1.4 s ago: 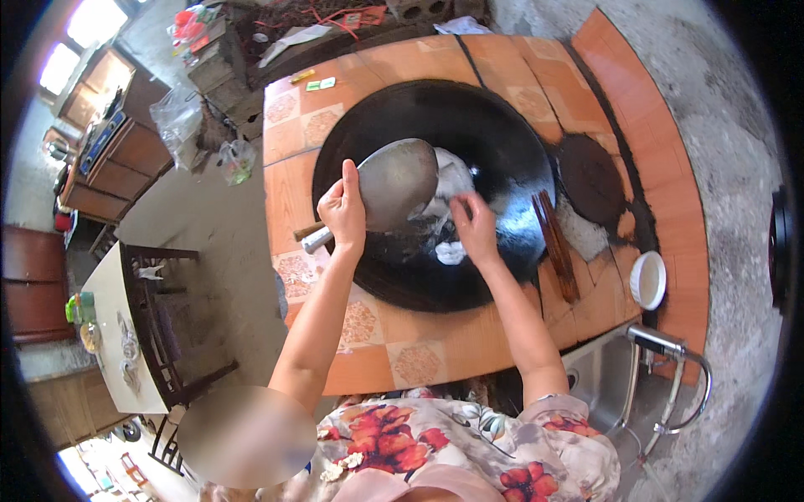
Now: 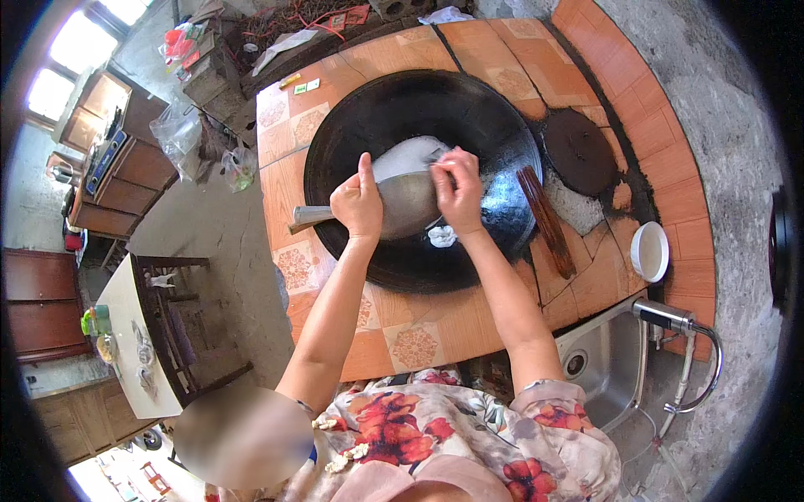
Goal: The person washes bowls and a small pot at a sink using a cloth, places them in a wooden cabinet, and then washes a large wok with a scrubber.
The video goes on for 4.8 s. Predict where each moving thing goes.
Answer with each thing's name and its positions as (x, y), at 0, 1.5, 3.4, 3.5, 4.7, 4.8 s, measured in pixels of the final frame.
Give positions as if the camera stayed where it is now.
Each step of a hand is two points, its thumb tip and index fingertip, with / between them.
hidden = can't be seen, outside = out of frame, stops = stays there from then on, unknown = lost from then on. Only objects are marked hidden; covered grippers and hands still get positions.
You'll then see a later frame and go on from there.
steel wool scrubber: (441, 159) (473, 200) hidden hidden hidden hidden
left hand: (366, 156)/(368, 192) (353, 213)/(392, 198) (378, 385)/(371, 378) (378, 390)/(374, 382) outside outside
right hand: (429, 172)/(433, 173) (479, 189)/(467, 185) outside outside outside outside

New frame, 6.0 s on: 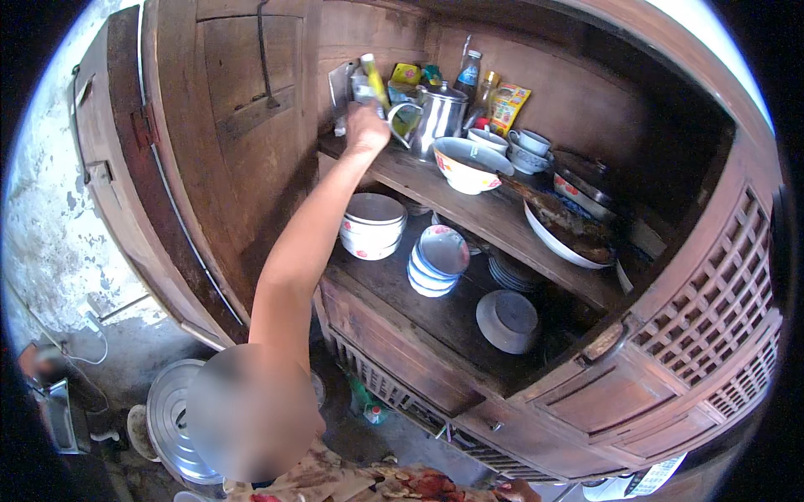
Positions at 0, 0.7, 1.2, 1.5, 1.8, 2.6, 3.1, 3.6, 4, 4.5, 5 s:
clear plastic bag of white powder: (352, 95) (372, 111) (332, 456) outside hidden hidden hidden hidden hidden hidden hidden
left hand: (381, 120)/(377, 107) (357, 85)/(348, 89) (310, 469)/(306, 472) outside unknown
right hand: (498, 487)/(501, 486) (488, 474)/(493, 473) (449, 481)/(447, 476) outside unknown

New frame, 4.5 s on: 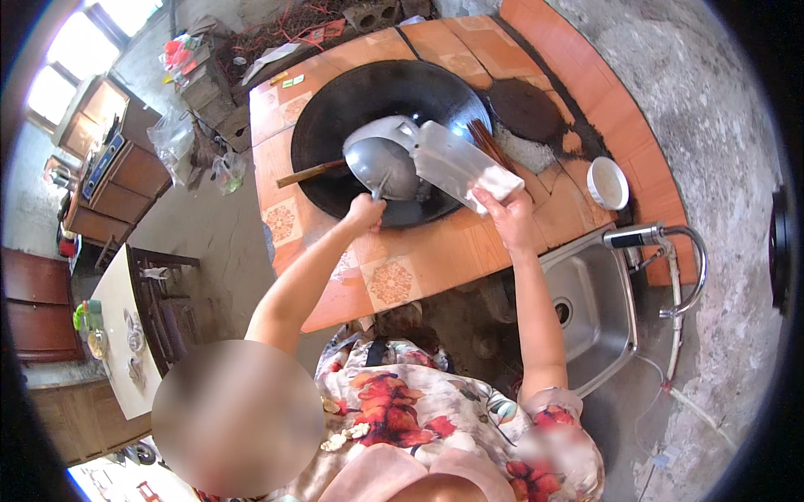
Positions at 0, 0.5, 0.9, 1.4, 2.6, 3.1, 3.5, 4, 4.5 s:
large metal ladle: (382, 167) (372, 174) (368, 178) (372, 173) (367, 173) (376, 173) (389, 166) (387, 165) (368, 161)
clear plastic bag of white powder: (462, 168) (392, 153) (383, 142) (387, 143) (408, 146) (429, 161) (470, 173) (518, 193) (507, 185)
left hand: (379, 204)/(374, 211) (375, 219)/(363, 229) (370, 219)/(361, 229) (370, 221)/(361, 229) (365, 218)/(356, 225) (371, 219)/(363, 226) (382, 212)/(373, 219) (382, 211)/(373, 218) (366, 209)/(358, 216)
right hand: (475, 189)/(477, 179) (416, 160)/(423, 147) (411, 154)/(418, 142) (415, 152)/(420, 139) (429, 162)/(438, 151) (443, 185)/(454, 171) (478, 198)/(468, 191) (514, 216)/(511, 210) (478, 209)/(464, 223)

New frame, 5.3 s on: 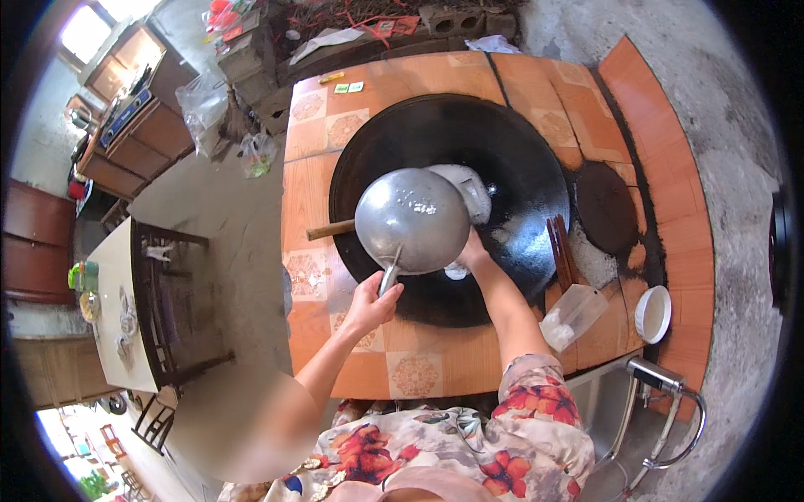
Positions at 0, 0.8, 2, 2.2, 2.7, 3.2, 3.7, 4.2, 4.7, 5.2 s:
large metal ladle: (411, 221) (423, 239) (439, 246) (443, 269) (449, 262) (452, 247) (455, 237) (445, 225) (466, 222) (450, 236)
left hand: (400, 285)/(389, 292) (412, 291)/(399, 296) (409, 299)/(400, 294) (412, 301)/(403, 296) (419, 311)/(405, 306) (434, 284)/(422, 277) (430, 276)/(411, 272) (428, 274)/(410, 271) (430, 271)/(412, 265) (418, 277)/(401, 270)
right hand: (446, 232)/(455, 217) (419, 210)/(412, 191) (408, 256)/(406, 244) (418, 231)/(416, 224) (459, 206)/(459, 205) (447, 220)/(445, 212) (467, 190)/(464, 186) (467, 181)/(464, 174) (423, 216)/(426, 207) (465, 186)/(466, 185)

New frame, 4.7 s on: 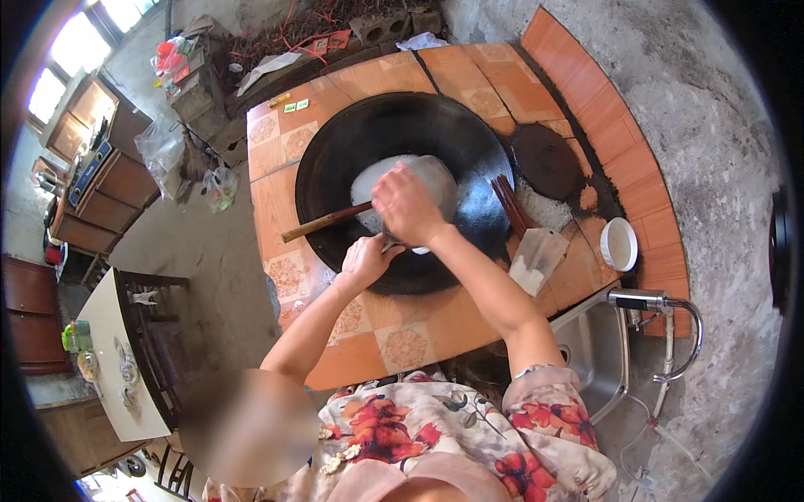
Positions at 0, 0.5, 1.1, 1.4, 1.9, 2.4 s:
large metal ladle: (425, 198) (412, 213) (412, 225) (426, 205) (415, 208) (423, 214)
left hand: (401, 247)/(384, 246) (391, 255)/(375, 252) (390, 261)/(376, 255) (399, 258)/(381, 254) (401, 264)/(384, 263) (396, 257)/(377, 254)
right hand: (384, 195)/(386, 188) (415, 164)/(417, 164) (401, 177)/(406, 176) (375, 210)/(381, 205) (450, 158)/(446, 160) (380, 180)/(384, 171)

